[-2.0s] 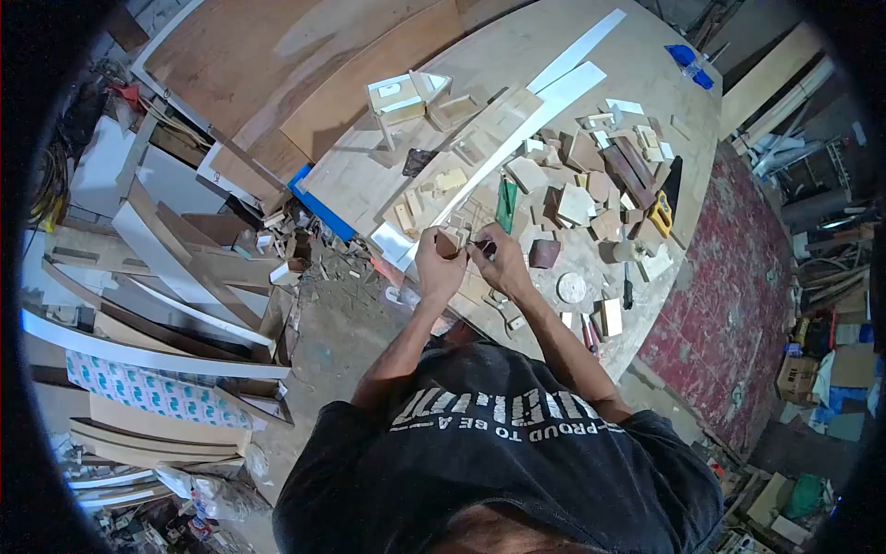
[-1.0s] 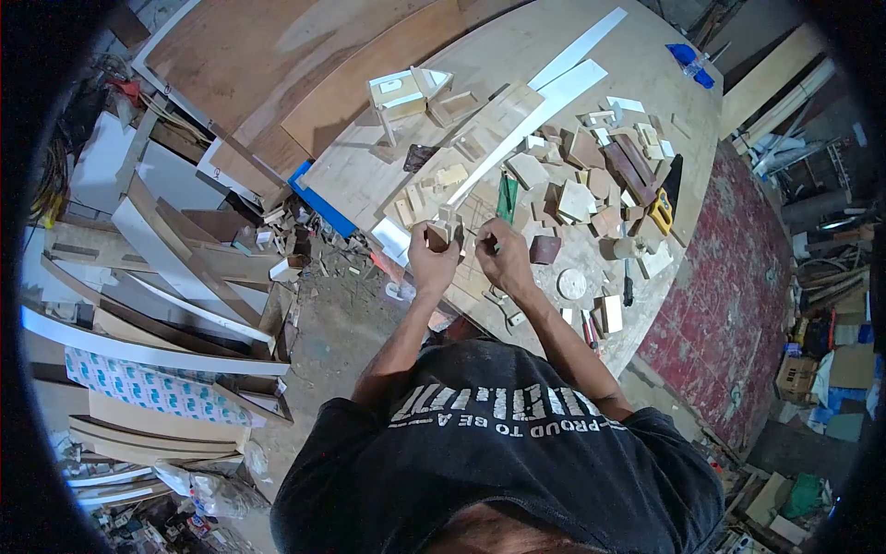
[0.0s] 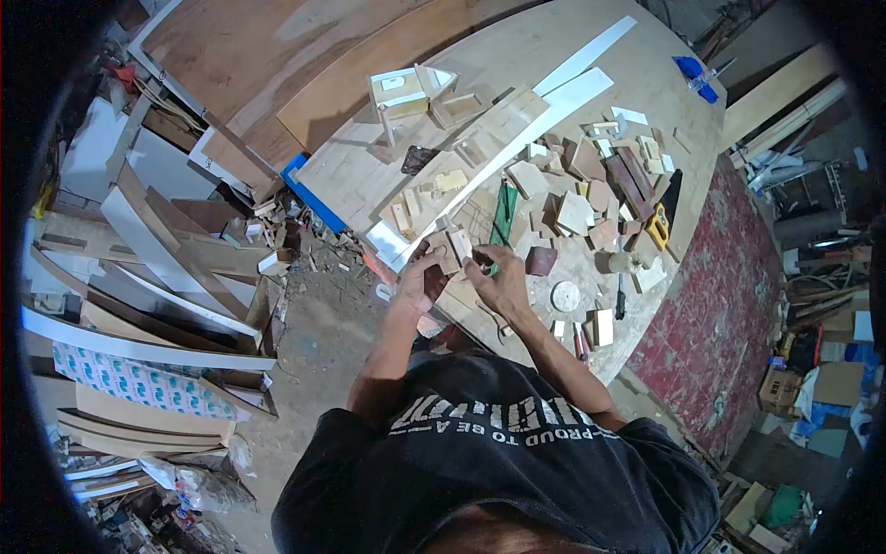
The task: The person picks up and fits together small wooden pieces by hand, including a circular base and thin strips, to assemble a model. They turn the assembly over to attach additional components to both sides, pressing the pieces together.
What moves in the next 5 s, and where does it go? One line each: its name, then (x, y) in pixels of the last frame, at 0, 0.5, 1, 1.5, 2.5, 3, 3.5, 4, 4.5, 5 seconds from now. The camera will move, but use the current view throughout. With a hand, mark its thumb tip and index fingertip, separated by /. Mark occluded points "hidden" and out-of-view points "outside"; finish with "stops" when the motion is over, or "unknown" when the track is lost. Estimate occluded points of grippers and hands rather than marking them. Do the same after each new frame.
small wooden block assembly: (450, 247) (400, 244) (417, 230) (457, 159) (480, 127) (478, 124) (484, 125) (483, 123) (472, 136) (472, 136)
left hand: (439, 250)/(442, 232) (400, 243)/(395, 229) (412, 230)/(410, 215) (463, 155)/(454, 140) (478, 126)/(471, 105) (476, 142)/(480, 128) (482, 139)/(488, 125) (486, 140)/(484, 119) (482, 170)/(462, 128) (473, 169)/(464, 148)
right hand: (470, 261)/(477, 251) (491, 147)/(497, 146) (529, 150)/(535, 144) (567, 321)/(568, 319) (584, 323)/(582, 321) (582, 320)/(580, 320) (576, 322)/(575, 320) stops

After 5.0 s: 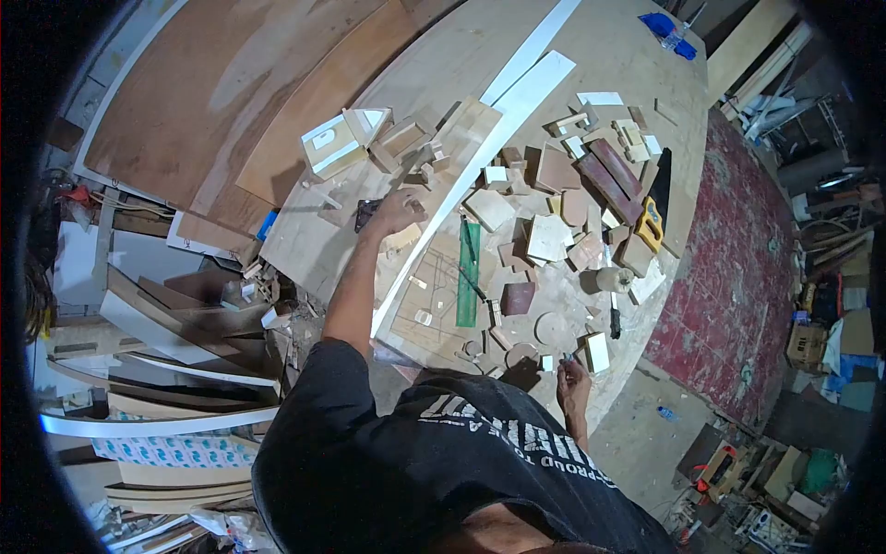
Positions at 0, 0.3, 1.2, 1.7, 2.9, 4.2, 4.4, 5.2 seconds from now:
wooden disc with centre peg: (522, 360) (522, 360) (522, 360) (522, 360) (522, 360) (533, 363) (535, 364) (573, 377)
wooden piece with radiating strips: (479, 357) (479, 357) (479, 357) (479, 357) (471, 379) (518, 352) (520, 351) (523, 362)
left hand: (423, 218)/(412, 193) (416, 192)/(413, 180) (454, 458)/(513, 412) (599, 490)/(601, 446) (484, 384)/(477, 372) (532, 372)/(532, 348) (534, 375)/(533, 355) (522, 372)/(525, 349)
right hand: (562, 366)/(562, 361) (564, 363)/(563, 361) (546, 377)/(540, 368) (561, 372)/(559, 362) (537, 374)/(545, 349) (556, 386)/(553, 377) (551, 387)/(551, 378) (585, 398)/(591, 392)

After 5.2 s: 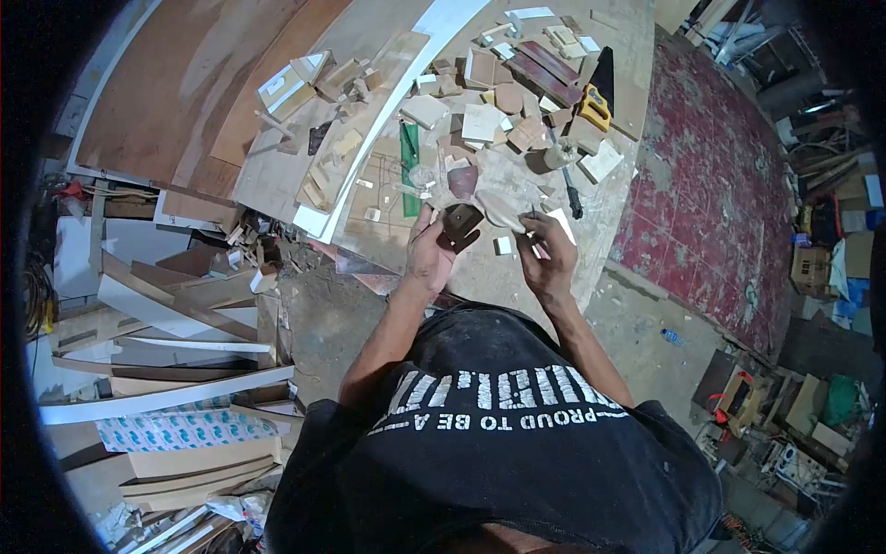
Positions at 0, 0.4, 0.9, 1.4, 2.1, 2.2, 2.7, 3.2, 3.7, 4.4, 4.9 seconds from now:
wooden disc with centre peg: (501, 212) (478, 216) (485, 227) (488, 225) (507, 226) (507, 226) (531, 229) (538, 227) (531, 250) (530, 261) (532, 267)
wooden piece with radiating strips: (443, 202) (451, 198) (463, 206) (459, 201) (472, 205) (476, 206) (496, 213) (484, 215) (506, 220) (511, 228) (512, 235)
left hand: (445, 213)/(448, 194) (474, 223)/(465, 197) (486, 237)/(477, 211) (484, 232)/(475, 211) (486, 225)/(486, 203) (484, 224)/(486, 200) (490, 230)/(493, 205) (487, 231)/(498, 209) (501, 236)/(513, 221) (502, 247)/(511, 259) (498, 255)/(513, 257)
right hand: (517, 228)/(522, 220) (516, 250)/(508, 240) (504, 241)/(505, 237) (510, 238)/(509, 218) (538, 227)/(523, 223) (544, 228)/(528, 226) (560, 220)/(542, 227) (558, 226)/(548, 199) (545, 264)/(541, 234) (542, 285)/(543, 244) (538, 296)/(545, 258)

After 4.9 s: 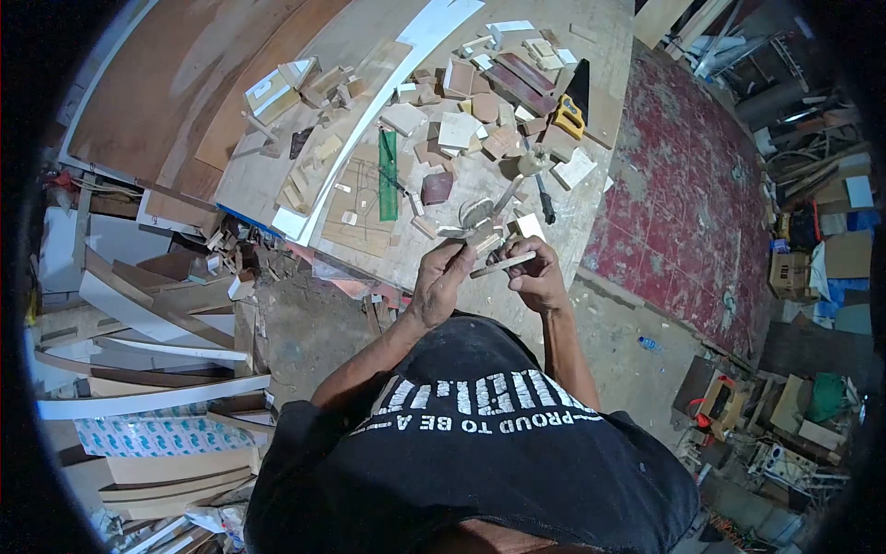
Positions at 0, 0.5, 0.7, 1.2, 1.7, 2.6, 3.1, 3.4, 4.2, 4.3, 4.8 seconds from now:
wooden disc with centre peg: (503, 263) (491, 255) (481, 251) (476, 251) (484, 246) (471, 257) (460, 266) (443, 270) (422, 275) (423, 274) (441, 261)
pale wooden disc: hidden hidden hidden hidden hidden hidden (487, 207) (487, 207) (456, 215) (445, 214) (456, 219)
wooden piece with radiating strips: (482, 230) (479, 228) (466, 223) (458, 223) (481, 229) (461, 230) (443, 247) (430, 251) (406, 266) (407, 264) (435, 250)
left hand: (468, 248)/(483, 251) (476, 257)/(488, 243) (486, 267)/(481, 234) (479, 264)/(473, 235) (474, 258)/(480, 223) (472, 268)/(469, 240) (457, 264)/(447, 229) (444, 279)/(437, 254) (425, 280)/(420, 251) (429, 285)/(423, 255) (439, 272)/(448, 242)
right hand: (507, 288)/(515, 252) (497, 276)/(506, 234) (488, 269)/(499, 219) (474, 262)/(501, 223) (490, 251)/(492, 266) (480, 274)/(484, 253) (475, 276)/(476, 247) (461, 286)/(457, 259) (458, 216)/(465, 202) (459, 215)/(453, 210) (476, 234)/(466, 217)

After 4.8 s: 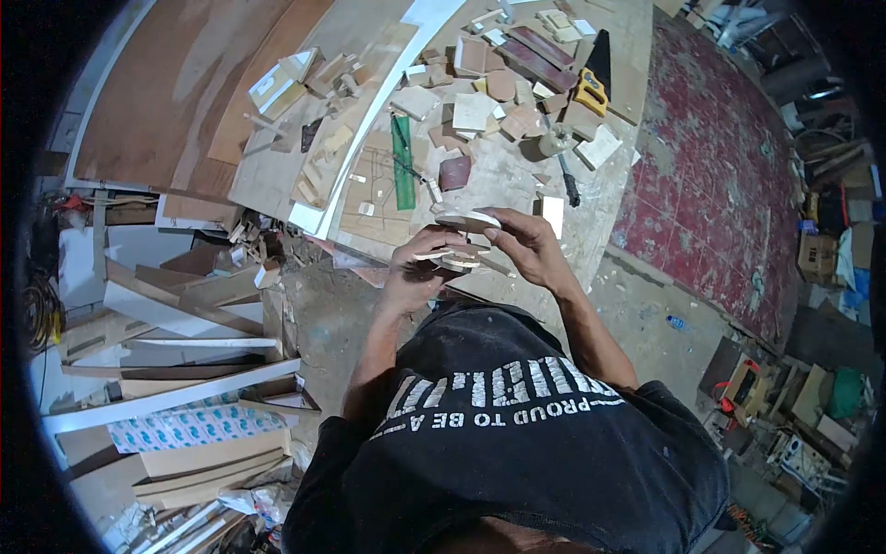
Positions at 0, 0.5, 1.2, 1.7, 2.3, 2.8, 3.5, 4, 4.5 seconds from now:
wooden disc with centre peg: (455, 262) (458, 255) (462, 267) (467, 252) (459, 250) (453, 252) (461, 250) (477, 247) (487, 247)
pale wooden disc: (468, 220) (470, 229) (461, 252) (454, 236) (455, 237) (450, 241) (459, 239) (476, 238) (488, 238)
wooden piece with radiating strips: (448, 251) (477, 240) (465, 241) (462, 215) (462, 242) (462, 244) (476, 242) (492, 241) (503, 240)
left hand: (454, 273)/(462, 243) (462, 263)/(436, 215) (468, 278)/(455, 240) (457, 263)/(452, 227) (458, 256)/(453, 233) (453, 260)/(441, 230) (456, 259)/(445, 226) (459, 262)/(445, 223) (482, 257)/(478, 219)
right hand: (490, 235)/(479, 215) (492, 247)/(479, 221) (478, 284)/(473, 240) (481, 257)/(477, 220) (470, 258)/(464, 232) (476, 257)/(468, 225) (495, 260)/(492, 225) (524, 252)/(524, 219) (527, 248)/(530, 224)

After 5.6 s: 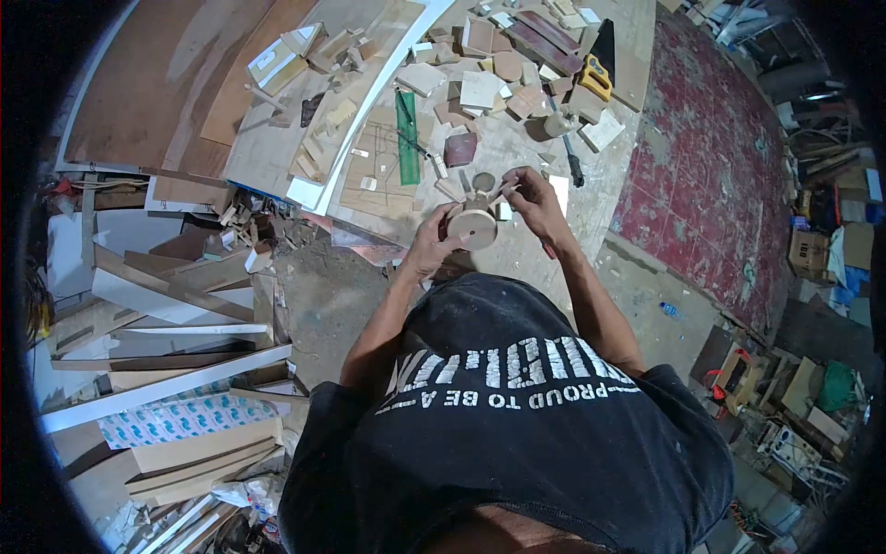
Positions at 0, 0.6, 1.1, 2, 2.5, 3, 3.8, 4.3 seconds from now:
wooden disc with centre peg: (472, 230) (462, 218) (478, 209) (486, 199) (488, 199) (506, 194) (513, 190) (494, 201)
pale wooden disc: hidden (466, 199) (455, 209) (465, 197) (465, 197) (483, 192) (491, 188) (471, 196)
wooden piece with radiating strips: (480, 199) (456, 184) (464, 177) (472, 170) (481, 170) (501, 167) (503, 187) (481, 194)
left hand: (468, 236)/(464, 208) (464, 225)/(453, 194) (472, 223)/(465, 193) (459, 212)/(454, 185) (462, 213)/(460, 189) (479, 224)/(473, 185) (486, 219)/(477, 182) (503, 223)/(484, 184)
right hand: (503, 192)/(502, 180) (478, 217)/(474, 193) (485, 216)/(495, 183) (486, 222)/(490, 180) (489, 227)/(493, 179) (501, 224)/(514, 173) (503, 226)/(522, 169) (494, 237)/(515, 179)

